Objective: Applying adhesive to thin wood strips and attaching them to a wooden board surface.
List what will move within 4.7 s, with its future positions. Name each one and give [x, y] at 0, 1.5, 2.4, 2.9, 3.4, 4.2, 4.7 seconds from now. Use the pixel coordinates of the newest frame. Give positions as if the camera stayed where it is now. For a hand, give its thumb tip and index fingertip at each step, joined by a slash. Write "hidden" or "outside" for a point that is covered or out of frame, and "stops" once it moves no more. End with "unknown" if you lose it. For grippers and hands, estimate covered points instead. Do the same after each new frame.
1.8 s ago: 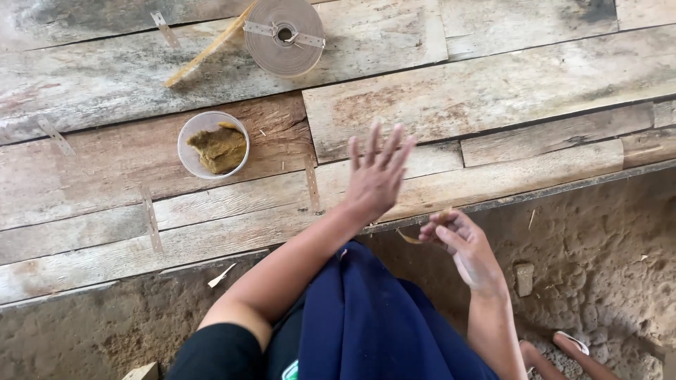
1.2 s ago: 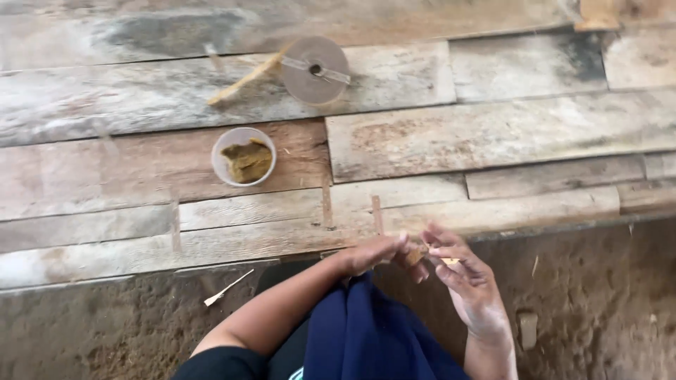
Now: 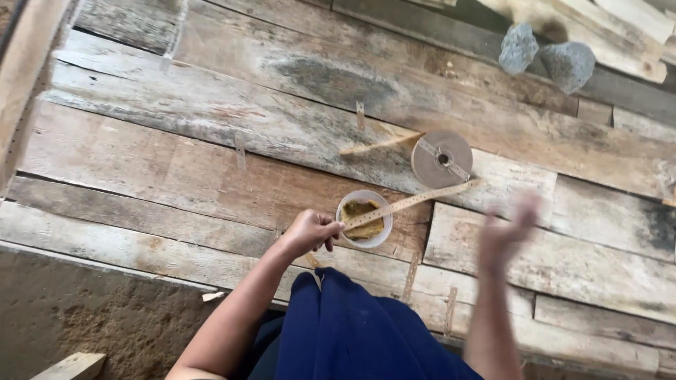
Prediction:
perforated brown paper tape strip: [399, 206] [482, 265] [458, 248] [438, 235] [449, 233] [430, 228] [424, 225]
left hand: [340, 229]/[336, 240] [427, 357]/[446, 358] [400, 171]/[397, 170] [425, 217]/[418, 199] [456, 205]/[453, 204] [433, 189]/[434, 184] [425, 182]/[425, 178]
right hand: [496, 197]/[526, 196] [503, 234]/[483, 203] [470, 256]/[468, 257] [450, 240]/[447, 245] [447, 254]/[446, 249] [430, 263]/[442, 243] [428, 254]/[447, 235]

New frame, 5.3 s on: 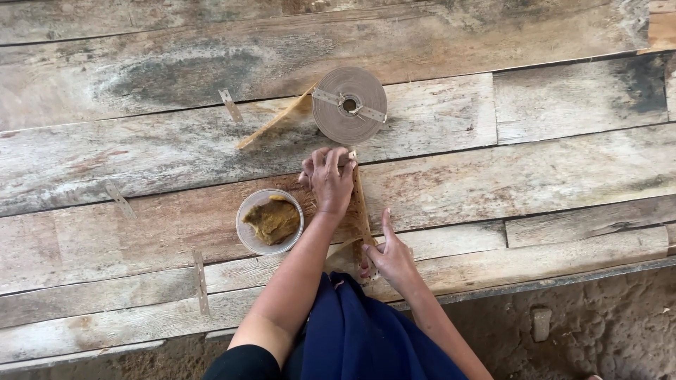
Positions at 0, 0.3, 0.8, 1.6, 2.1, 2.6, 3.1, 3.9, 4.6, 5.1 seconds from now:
perforated brown paper tape strip: [362, 211] [361, 210] [368, 224] [367, 232] [364, 237] [371, 246] [371, 249] [377, 298] [389, 276] [368, 262]
left hand: [353, 163]/[346, 153] [345, 162]/[342, 157] [361, 187]/[362, 165] [363, 189]/[361, 165] [361, 185]/[360, 161] [359, 183]/[359, 160] [361, 184]/[360, 160] [363, 181]/[360, 158] stops
right hand: [368, 247]/[388, 211] [369, 251]/[388, 215] [370, 253]/[390, 218] [371, 264]/[378, 254] [364, 280]/[370, 262] [383, 279]/[390, 265] [375, 303]/[381, 291] [410, 350]/[413, 321] [412, 345]/[409, 345] [376, 328]/[379, 332]

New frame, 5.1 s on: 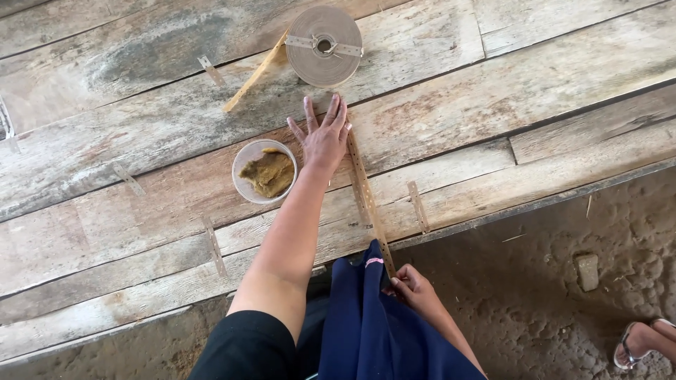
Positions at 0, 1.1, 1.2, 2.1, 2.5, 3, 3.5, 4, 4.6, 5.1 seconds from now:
perforated brown paper tape strip: [372, 211] [373, 208] [373, 206] [376, 212] [381, 220] [372, 221] [396, 236] [554, 233] [522, 241] [503, 230]
left hand: [350, 125]/[344, 101] [357, 154]/[357, 130] [359, 157]/[357, 129] [367, 174]/[364, 147] [376, 188]/[364, 146] [378, 193]/[364, 146] [373, 186]/[353, 133] [385, 113]/[379, 77] [372, 60]/[377, 28] [351, 40]/[356, 16]
right hand: [393, 280]/[397, 284] [398, 277]/[401, 280] [398, 276]/[402, 279] [397, 280]/[400, 280] [402, 282]/[405, 282] [376, 280]/[369, 266] [402, 254]/[400, 251] [591, 256]/[582, 254] [553, 244]/[551, 233] [525, 229]/[523, 216]

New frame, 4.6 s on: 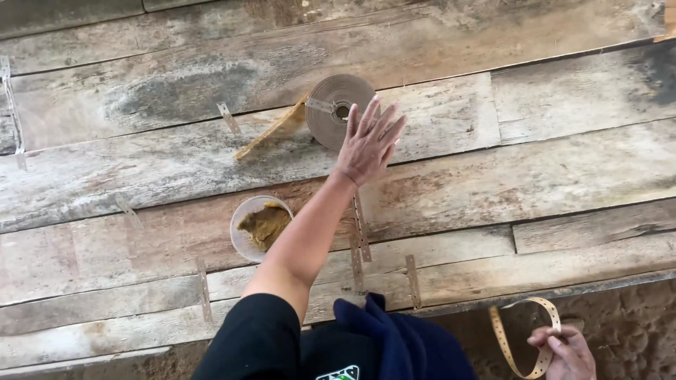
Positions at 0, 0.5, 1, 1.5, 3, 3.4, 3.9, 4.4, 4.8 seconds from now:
perforated brown paper tape strip: [523, 332] [507, 331] [504, 328] [412, 264] [257, 255] [245, 234] [259, 201] [151, 277] outside
left hand: [397, 141]/[406, 114] [380, 125]/[388, 105] [403, 207]/[400, 176] [374, 258]/[414, 250] [232, 298]/[243, 311] [229, 260]/[238, 275] [228, 251]/[236, 265] outside outside
right hand: [555, 343]/[554, 332] [531, 335]/[530, 322] [524, 333]/[524, 316] [419, 303]/[416, 280] [330, 207]/[314, 201] [373, 191]/[361, 168] [270, 247]/[244, 226] [287, 234]/[261, 213] outside/[116, 354]

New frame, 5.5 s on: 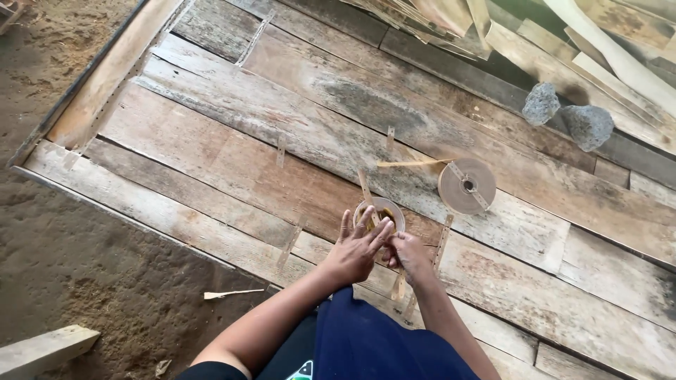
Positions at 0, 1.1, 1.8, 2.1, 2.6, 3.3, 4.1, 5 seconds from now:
perforated brown paper tape strip: [375, 216] [400, 229] [447, 228] [512, 239] outside [428, 173] [425, 188] [435, 186]
left hand: [365, 259]/[388, 225] [404, 223]/[415, 227] [440, 273]/[442, 277] [456, 262]/[458, 230] [425, 158]/[427, 147] [417, 132]/[420, 99] [417, 139]/[430, 133] [421, 138]/[431, 132]
right hand: [385, 238]/[387, 243] [401, 266]/[398, 259] [445, 251]/[421, 242] [527, 235]/[498, 238] outside [436, 126]/[430, 136] [429, 142]/[425, 149] [439, 141]/[436, 147]

